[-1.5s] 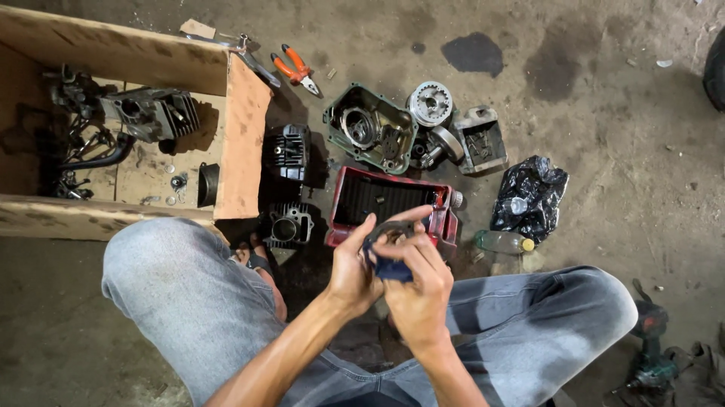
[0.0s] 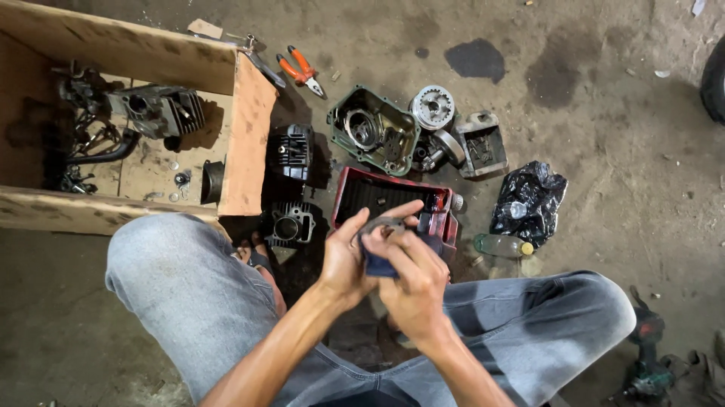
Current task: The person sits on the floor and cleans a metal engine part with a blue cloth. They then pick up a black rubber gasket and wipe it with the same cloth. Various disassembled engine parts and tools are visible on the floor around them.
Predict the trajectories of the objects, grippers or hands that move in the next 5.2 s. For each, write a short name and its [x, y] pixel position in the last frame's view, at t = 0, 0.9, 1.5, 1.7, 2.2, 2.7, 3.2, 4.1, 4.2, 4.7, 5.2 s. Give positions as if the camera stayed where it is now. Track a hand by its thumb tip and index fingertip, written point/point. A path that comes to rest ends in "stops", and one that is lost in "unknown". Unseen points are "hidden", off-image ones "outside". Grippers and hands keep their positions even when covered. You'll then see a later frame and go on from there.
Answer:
black ring-shaped gasket: [383, 239] [389, 246] [385, 248] [383, 248] [387, 246] [391, 254] [389, 240] [381, 247] [383, 242] [378, 247] [384, 252]
dark blue cloth: [387, 261] [401, 261] [429, 247] [421, 243] [398, 260] [419, 248] [388, 261] [404, 250] [390, 260] [407, 249] [415, 248]
left hand: [366, 211]/[416, 206] [373, 215]/[424, 210] [369, 214]/[399, 218] [374, 215]/[395, 227] [390, 220]/[399, 231] [392, 226]/[400, 226] [385, 223]/[408, 226] [384, 229]/[404, 236] [385, 224]/[398, 231] [383, 227]/[404, 231] [373, 217]/[393, 235]
right hand: [381, 265]/[367, 238] [403, 250]/[388, 238] [410, 228]/[418, 229] [402, 230]/[406, 226] [376, 247]/[381, 247] [404, 238]/[404, 234] [374, 253]/[371, 245] [388, 239]/[391, 239] [373, 244]/[375, 244] [391, 236]/[394, 235] [392, 239]/[396, 233]

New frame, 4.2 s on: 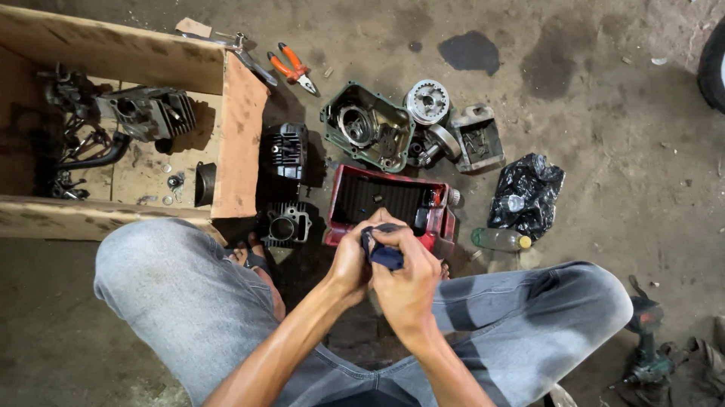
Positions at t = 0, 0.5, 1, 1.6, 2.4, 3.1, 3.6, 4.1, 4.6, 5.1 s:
black ring-shaped gasket: [379, 239] [375, 243] [382, 249] [400, 235] [399, 240] [395, 242] [385, 233] [385, 234] [400, 229] [395, 227]
dark blue cloth: [386, 257] [404, 244] [412, 243] [440, 259] [426, 259] [425, 245] [411, 252] [420, 264] [427, 243] [416, 256]
left hand: [381, 219]/[395, 227] [380, 223]/[401, 226] [370, 214]/[390, 231] [399, 227]/[413, 218] [411, 256]/[413, 232] [407, 256]/[417, 232] [402, 244]/[406, 224] [404, 246]/[407, 228] [403, 235]/[413, 207] [405, 227]/[417, 208]
right hand: [369, 240]/[371, 240] [387, 232]/[390, 231] [388, 235]/[393, 229] [439, 233]/[441, 209] [411, 236]/[420, 249] [416, 221]/[416, 239] [398, 226]/[401, 233] [409, 241]/[413, 225] [421, 218]/[436, 232] [410, 236]/[423, 246]

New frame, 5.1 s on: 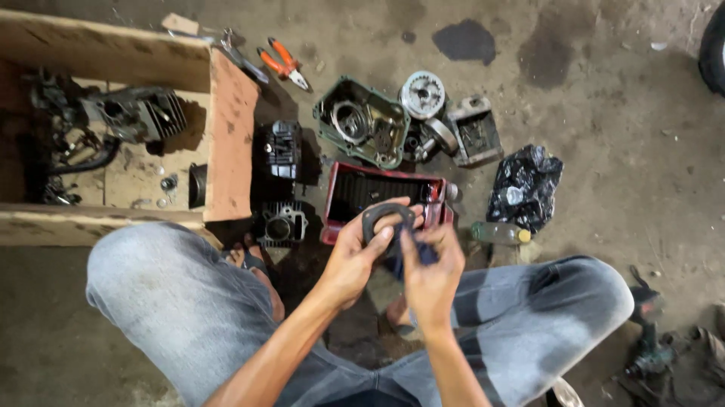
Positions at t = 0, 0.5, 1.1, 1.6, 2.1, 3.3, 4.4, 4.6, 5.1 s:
black ring-shaped gasket: [387, 226] [383, 224] [381, 228] [382, 237] [372, 223] [376, 248] [388, 236] [383, 247] [385, 247]
dark blue cloth: [410, 254] [402, 264] [406, 262] [388, 254] [386, 266] [391, 250] [399, 259] [371, 301] [404, 253]
left hand: [397, 226]/[409, 207] [382, 213]/[397, 188] [360, 201]/[402, 197] [358, 209]/[411, 214] [345, 198]/[388, 194] [371, 213]/[388, 226] [374, 235]/[411, 219] [371, 252]/[401, 237] [374, 238]/[401, 238]
right hand: [404, 234]/[417, 244] [398, 238]/[408, 246] [403, 235]/[414, 246] [368, 242]/[380, 244] [369, 242]/[394, 229] [380, 239]/[379, 225] [388, 246]/[412, 213] [378, 258]/[373, 249] [380, 249]/[410, 217]

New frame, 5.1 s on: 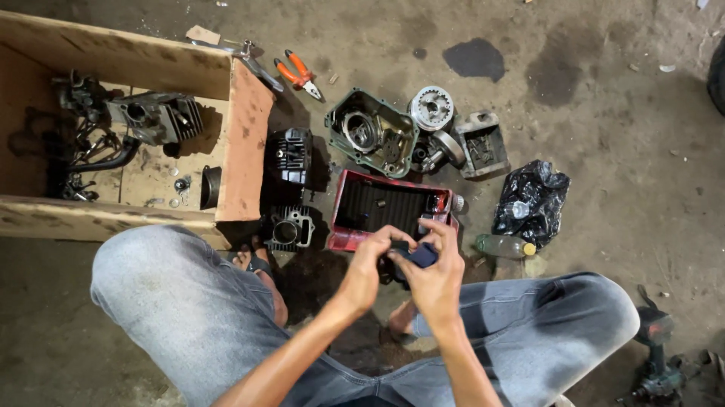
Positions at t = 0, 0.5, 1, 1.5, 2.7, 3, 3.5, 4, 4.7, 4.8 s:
black ring-shaped gasket: [397, 252] [378, 262] [389, 262] [381, 248] [363, 234] [367, 238] [375, 238] [374, 237] [376, 242] [378, 244]
dark blue cloth: [415, 259] [407, 257] [407, 262] [400, 262] [393, 279] [399, 268] [403, 271] [394, 274] [394, 272] [386, 271]
left hand: [386, 242]/[413, 244] [380, 235]/[396, 240] [390, 238]/[408, 242] [378, 235]/[409, 233] [342, 210]/[372, 206] [344, 215]/[376, 212] [362, 219]/[386, 211] [358, 214]/[384, 210] [356, 211]/[392, 215] [366, 219]/[396, 220]
right hand: [391, 254]/[422, 223] [382, 271]/[379, 267] [397, 252]/[406, 258] [381, 253]/[401, 250] [383, 273]/[386, 253] [393, 256]/[402, 255] [400, 251]/[412, 262] [382, 264]/[395, 270] [378, 266]/[397, 275] [366, 263]/[391, 275]

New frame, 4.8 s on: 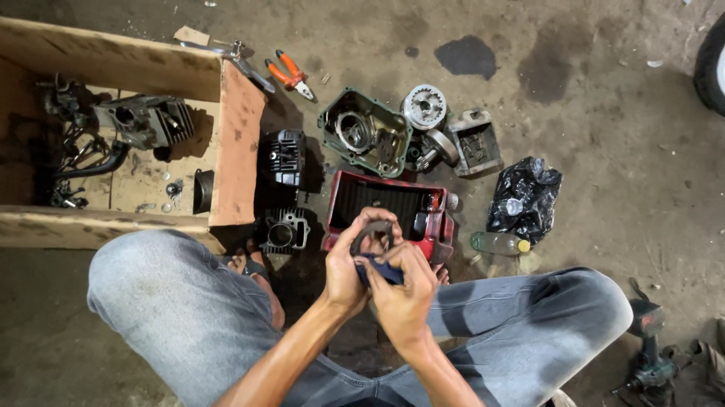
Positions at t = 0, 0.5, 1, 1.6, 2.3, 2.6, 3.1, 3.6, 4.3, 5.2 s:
black ring-shaped gasket: [372, 243] [375, 258] [370, 243] [369, 243] [367, 229] [368, 234] [372, 237] [379, 235] [378, 234] [383, 242]
dark blue cloth: [381, 270] [404, 243] [388, 252] [383, 254] [397, 252] [395, 251] [395, 265] [395, 265] [394, 267] [391, 279]
left hand: [360, 219]/[389, 220] [359, 231]/[388, 232] [349, 216]/[385, 224] [344, 216]/[388, 225] [365, 214]/[373, 229] [369, 216]/[376, 233] [371, 221]/[380, 239] [375, 224]/[382, 243] [375, 223]/[382, 224] [366, 214]/[412, 202]
right hand: [361, 263]/[386, 274] [391, 220]/[407, 246] [367, 231]/[386, 256] [362, 237]/[378, 255] [381, 240]/[397, 238] [387, 231]/[395, 237] [392, 242]/[401, 248] [389, 239]/[397, 240] [391, 249]/[393, 251] [372, 273]/[384, 262]

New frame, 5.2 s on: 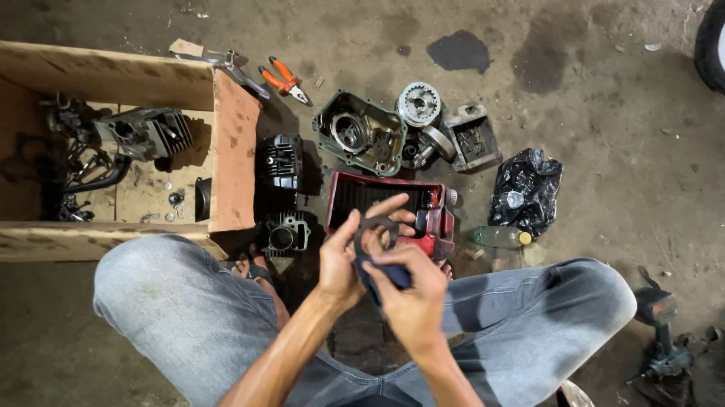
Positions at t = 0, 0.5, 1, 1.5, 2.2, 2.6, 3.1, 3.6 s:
black ring-shaped gasket: [376, 239] [369, 241] [373, 234] [364, 235] [361, 235] [219, 159] [192, 194] hidden
dark blue cloth: [385, 275] [380, 250] [391, 236] [382, 269] [404, 238] [451, 239] [448, 245] [445, 242]
left hand: [358, 211]/[404, 197] [353, 213]/[396, 195] [353, 211]/[389, 197] [337, 205]/[379, 211] [376, 226]/[375, 210] [235, 159]/[231, 137] [205, 194]/[195, 189] [195, 148]/[186, 131]
right hand: [366, 270]/[377, 258] [359, 233]/[369, 242] [377, 214]/[385, 232] [368, 250]/[382, 259] [401, 211]/[409, 212] [456, 208]/[460, 211] [447, 215]/[452, 216] [448, 218]/[450, 220]

